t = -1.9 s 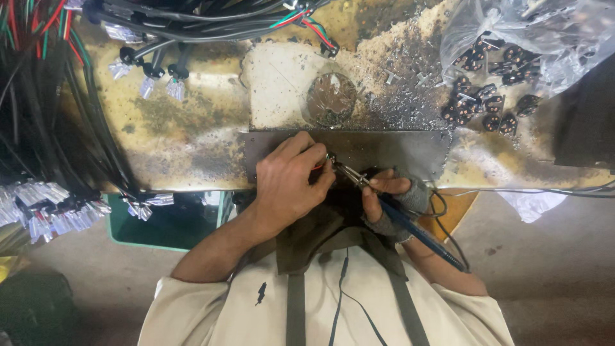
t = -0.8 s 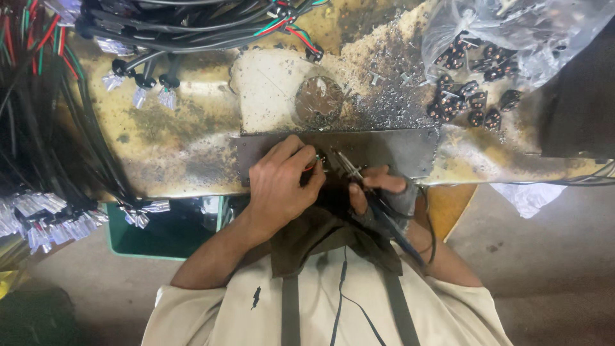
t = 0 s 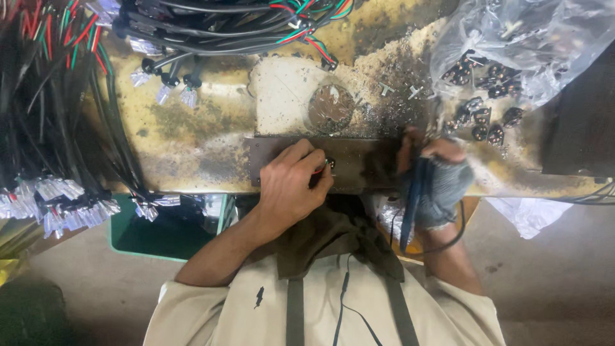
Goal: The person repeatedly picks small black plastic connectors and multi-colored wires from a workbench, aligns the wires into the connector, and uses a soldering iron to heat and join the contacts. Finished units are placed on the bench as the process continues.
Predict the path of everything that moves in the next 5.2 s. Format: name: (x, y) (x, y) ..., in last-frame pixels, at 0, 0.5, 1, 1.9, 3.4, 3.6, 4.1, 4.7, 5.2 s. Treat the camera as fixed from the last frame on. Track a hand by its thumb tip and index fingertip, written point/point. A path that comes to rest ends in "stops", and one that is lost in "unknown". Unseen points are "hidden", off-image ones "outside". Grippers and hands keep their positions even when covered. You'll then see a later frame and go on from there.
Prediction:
blue-handled soldering iron: (419, 178) (421, 160) (386, 196) (380, 188) (366, 185) (377, 185) (378, 186) (424, 179) (401, 188)
black cable with colored wires: hidden hidden hidden hidden hidden (79, 109) (35, 152) (353, 203) (333, 206)
left hand: (328, 168)/(318, 169) (328, 167)/(318, 168) (327, 168)/(317, 168) (332, 167)/(321, 168) (119, 133)/(95, 139) (92, 123)/(81, 126) (29, 139)/(1, 124) (339, 236)/(345, 223) (312, 214)/(328, 214)
right hand: (424, 141)/(428, 146) (400, 129)/(417, 124) (394, 167)/(384, 158) (349, 164)/(380, 151) (331, 160)/(362, 154) (344, 159)/(369, 152) (347, 166)/(363, 155) (399, 157)/(422, 149) (348, 187)/(391, 158)

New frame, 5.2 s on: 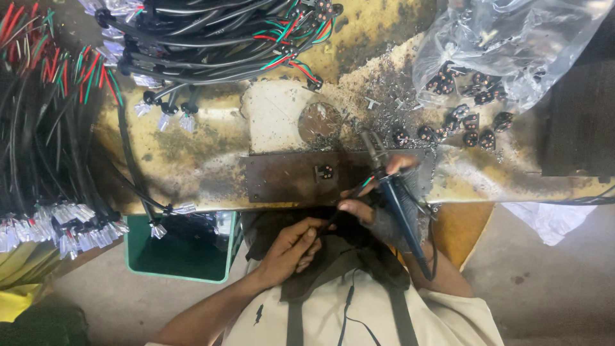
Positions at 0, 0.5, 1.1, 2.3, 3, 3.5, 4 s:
blue-handled soldering iron: (393, 200) (396, 195) (383, 194) (377, 200) (353, 205) (366, 213) (366, 234)
black cable with colored wires: (330, 221) (304, 221) (286, 213) (265, 194) (279, 194) (284, 198) (287, 199)
left hand: (311, 230)/(328, 229) (290, 234)/(286, 240) (327, 198)/(325, 186) (305, 161)/(299, 159) (306, 177)/(300, 173) (311, 184)/(304, 178) (313, 185)/(305, 180)
right hand: (342, 202)/(382, 172) (348, 187)/(373, 180) (342, 183)/(371, 161) (343, 185)/(352, 184) (331, 192)/(345, 182) (342, 199)/(360, 182) (343, 212)/(350, 212)

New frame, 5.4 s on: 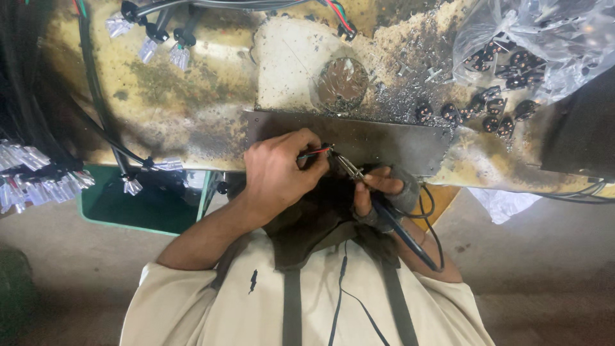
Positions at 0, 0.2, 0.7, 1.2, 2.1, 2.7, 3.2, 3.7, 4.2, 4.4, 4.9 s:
blue-handled soldering iron: (384, 210) (387, 210) (387, 209) (365, 203) (367, 185) (376, 179) (390, 174) (388, 182) (356, 180) (356, 189) (366, 194)
black cable with colored wires: (296, 161) (297, 161) (297, 162) (298, 161) (300, 168) (296, 172) (295, 152) (301, 137) (298, 177) (294, 177) (300, 165)
left hand: (325, 153)/(316, 147) (325, 153)/(316, 148) (325, 153)/(316, 148) (324, 153)/(316, 147) (318, 162)/(311, 154) (326, 158)/(324, 152) (322, 130)/(316, 132) (331, 125)/(321, 126) (327, 157)/(324, 152) (325, 175)/(323, 173) (320, 156)/(309, 156)
right hand: (355, 182)/(367, 182) (353, 185)/(364, 184) (365, 178)/(376, 173) (347, 187)/(331, 177) (328, 160)/(341, 153) (337, 152)/(335, 149) (345, 150)/(349, 147) (343, 162)/(369, 149) (327, 159)/(355, 152) (324, 169)/(350, 166) (343, 174)/(370, 156)

